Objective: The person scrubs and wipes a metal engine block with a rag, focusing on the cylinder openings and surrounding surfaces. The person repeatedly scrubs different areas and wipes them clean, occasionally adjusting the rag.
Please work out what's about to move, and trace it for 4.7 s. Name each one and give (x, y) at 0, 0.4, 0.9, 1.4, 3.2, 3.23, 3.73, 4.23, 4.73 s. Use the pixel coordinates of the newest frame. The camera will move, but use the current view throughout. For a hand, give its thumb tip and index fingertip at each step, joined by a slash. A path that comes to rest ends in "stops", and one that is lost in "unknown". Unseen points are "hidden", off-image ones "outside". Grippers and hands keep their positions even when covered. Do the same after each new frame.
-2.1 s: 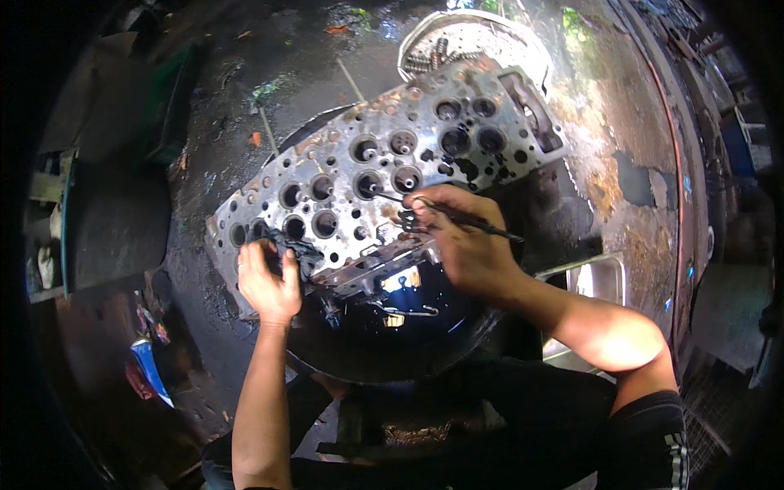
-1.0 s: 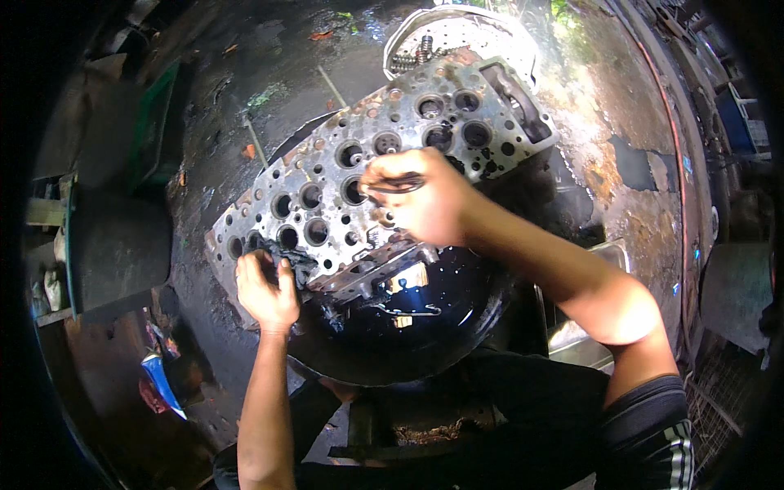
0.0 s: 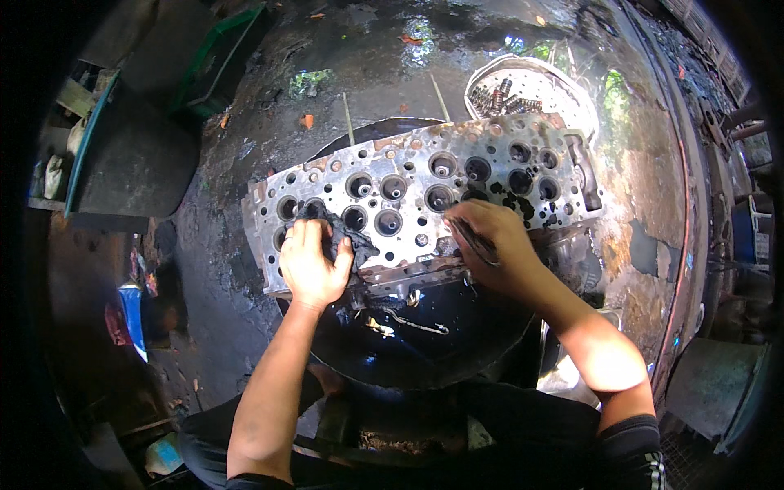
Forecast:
dark gray rag: (339, 238) (341, 236) (349, 241) (353, 238) (323, 237) (323, 237) (323, 246) (317, 242) (315, 245)
thin black wire-handled brush: (473, 240) (471, 252) (540, 194) (484, 198) (407, 259) (399, 256) (396, 236) (386, 240) (374, 255)
left hand: (345, 242)/(326, 234) (345, 243)/(326, 235) (350, 244)/(330, 236) (358, 241)/(337, 236) (321, 243)/(302, 237) (321, 243)/(302, 238) (316, 242)/(298, 239) (314, 243)/(295, 239) (309, 242)/(293, 238)
right hand: (458, 229)/(447, 213) (456, 232)/(451, 218) (507, 198)/(501, 181) (468, 185)/(461, 173) (391, 245)/(385, 240) (391, 244)/(384, 239) (384, 233)/(379, 225) (380, 243)/(376, 231) (375, 245)/(378, 240)

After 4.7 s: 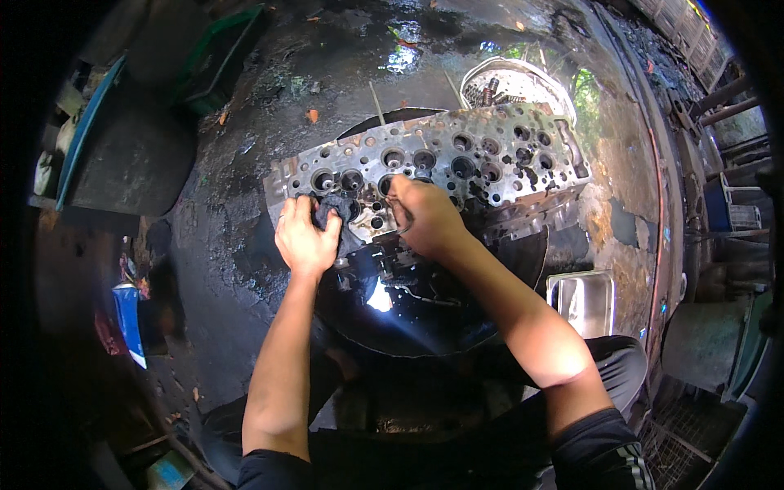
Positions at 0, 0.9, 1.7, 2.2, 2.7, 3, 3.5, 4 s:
dark gray rag: (336, 216) (328, 215) (329, 219) (331, 216) (335, 215) (339, 213) (344, 210) (312, 209)
thin black wire-handled brush: (401, 216) (423, 220) (412, 230) (404, 209) (462, 192) (416, 173) (432, 163) (453, 172)
left hand: (331, 213)/(314, 210) (321, 213)/(306, 209) (324, 213)/(308, 209) (326, 213)/(310, 210) (329, 213)/(311, 211) (334, 213)/(316, 210) (342, 212)/(324, 209) (288, 193)/(287, 202)
right hand: (401, 207)/(405, 201) (404, 207)/(406, 209) (395, 208)/(401, 206) (391, 203)/(400, 208) (434, 179)/(442, 177) (408, 165)/(404, 160) (418, 168)/(410, 158) (411, 162)/(421, 162)

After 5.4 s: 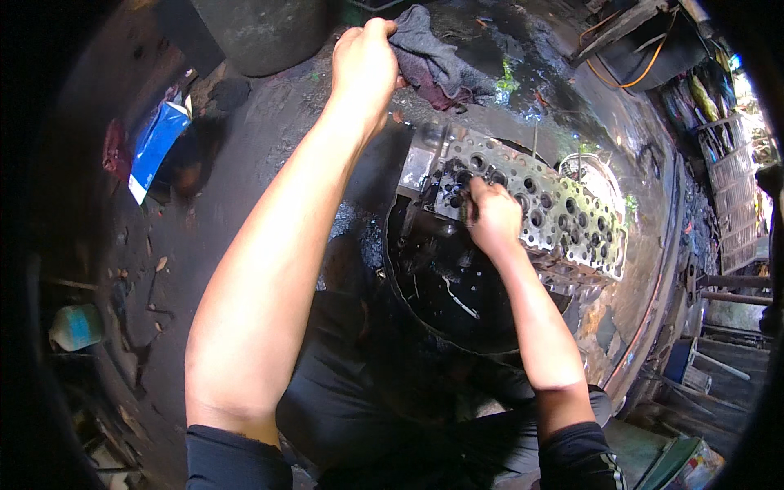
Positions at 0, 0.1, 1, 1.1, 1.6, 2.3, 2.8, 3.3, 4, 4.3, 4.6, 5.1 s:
dark gray rag: (435, 61) (425, 61) (432, 65) (434, 64) (423, 62) (413, 62) (397, 65) (387, 69) (370, 71) (374, 69) (364, 70) (359, 66)
thin black wire-handled brush: (470, 208) (479, 220) (511, 185) (502, 185) (477, 212) (487, 217) (518, 198) (478, 189) (471, 186) (482, 186) (476, 198) (476, 205)
left hand: (384, 25)/(396, 28) (376, 25)/(387, 27) (383, 23)/(395, 26) (385, 23)/(398, 27) (370, 24)/(380, 26) (364, 23)/(371, 39) (348, 26)/(358, 33) (346, 29)/(356, 30) (333, 29)/(340, 33) (336, 27)/(345, 30) stops
right hand: (474, 202)/(479, 199) (478, 208)/(483, 205) (494, 188)/(490, 188) (491, 187)/(488, 185) (481, 211)/(482, 195) (488, 213)/(486, 202) (493, 196)/(499, 193) (478, 193)/(481, 186) (471, 190)/(478, 184) (475, 188)/(483, 185) (463, 196)/(470, 189) (462, 196)/(468, 191)

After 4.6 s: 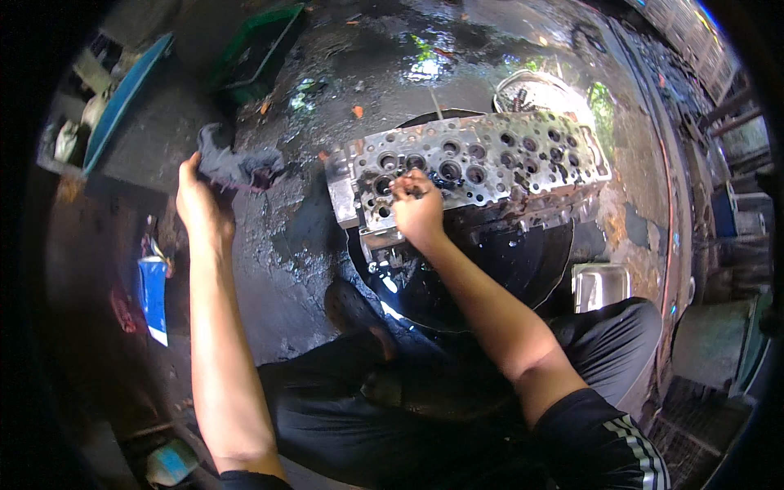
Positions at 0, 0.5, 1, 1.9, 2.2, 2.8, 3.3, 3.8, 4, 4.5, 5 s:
dark gray rag: (239, 163) (237, 159) (243, 154) (258, 143) (260, 140) (263, 128) (392, 214) (397, 209) (399, 209) stops
thin black wire-handled brush: (410, 191) (414, 198) (411, 214) (382, 192) (383, 186) (406, 171) (620, 161) (563, 162) (575, 162) (569, 160) (589, 178)
left hand: (193, 155)/(208, 148) (196, 148)/(210, 140) (200, 142)/(216, 135) (212, 128)/(229, 122) (213, 125)/(229, 119) (217, 111)/(236, 105) (370, 176)/(360, 179) (385, 186)/(369, 184) stops
right hand: (399, 196)/(399, 188) (397, 198)/(398, 190) (388, 203)/(395, 206) (384, 199)/(385, 190) (384, 192)/(386, 183) (408, 180)/(405, 178) (598, 153)/(596, 153) (567, 158)/(567, 155) (569, 159)/(569, 158) (560, 159)/(563, 160) (571, 173)/(573, 172)

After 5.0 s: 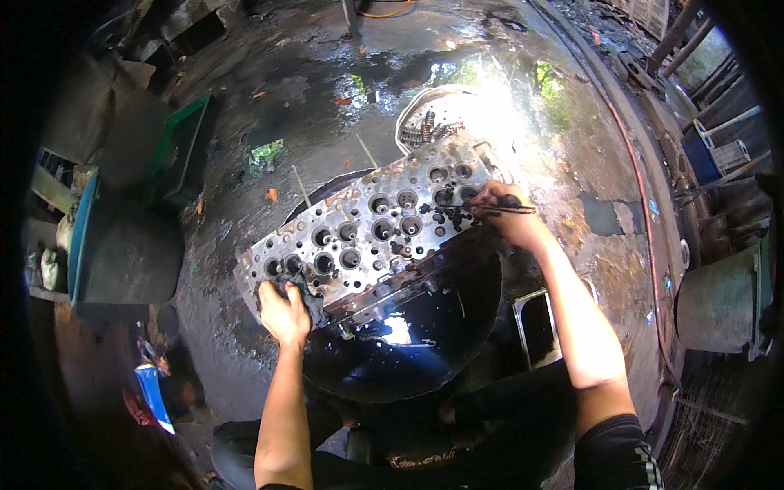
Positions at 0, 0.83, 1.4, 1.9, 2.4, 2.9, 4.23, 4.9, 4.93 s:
dark gray rag: (306, 298) (307, 293) (274, 304) (246, 334) (217, 320) (220, 316) (324, 322) (403, 334) (404, 333)
thin black wire-handled brush: (496, 207) (509, 211) (378, 340) (366, 363) hidden hidden hidden hidden hidden
left hand: (288, 284)/(275, 287) (287, 276)/(276, 281) (245, 290)/(238, 299) (227, 329)/(213, 329) (196, 316)/(190, 322) (200, 309)/(194, 315) (321, 346)/(319, 336) (204, 332)/(198, 315) (199, 335)/(194, 318)
right hand: (471, 210)/(474, 207) (506, 221)/(499, 219) (396, 351)/(395, 348) (380, 369)/(381, 363) (361, 354)/(347, 337) (371, 349)/(368, 337) (333, 294)/(310, 300) (396, 369)/(398, 365) (397, 368)/(398, 364)

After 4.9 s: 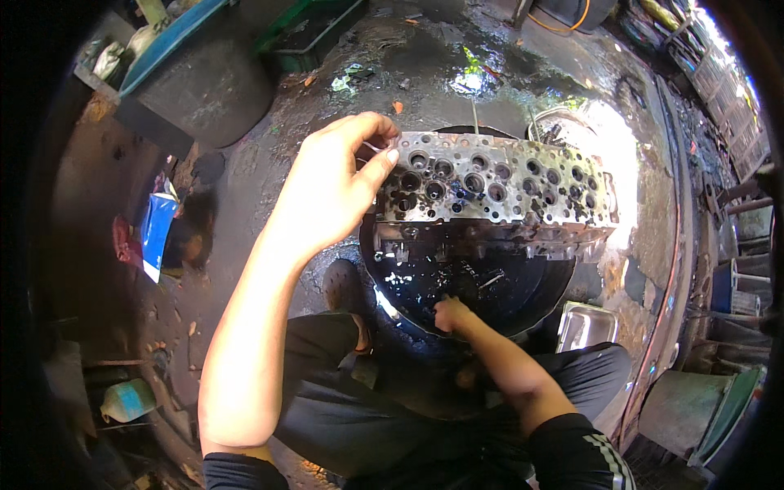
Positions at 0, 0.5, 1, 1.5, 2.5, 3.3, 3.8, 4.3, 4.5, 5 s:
dark gray rag: (458, 287) (438, 177) (462, 213) (458, 179) (468, 221) (459, 214) (465, 171) (475, 179) (466, 168) (475, 182)
left hand: (390, 160)/(387, 142) (332, 159)/(331, 139) (304, 165)/(299, 139) (282, 161)/(278, 136) (290, 157)/(285, 140) (303, 148)/(297, 129) (313, 153)/(310, 130) (306, 162)/(303, 137) (304, 161)/(301, 138) (298, 162)/(290, 138)
right hand: (437, 316)/(436, 313) (454, 208)/(445, 179) (447, 199)/(464, 200) (469, 192)/(470, 190) (463, 192)/(459, 204) (456, 213)/(464, 210) (483, 172)/(481, 166) (459, 178)/(466, 182) (478, 164)/(479, 163) (456, 179)/(470, 183)

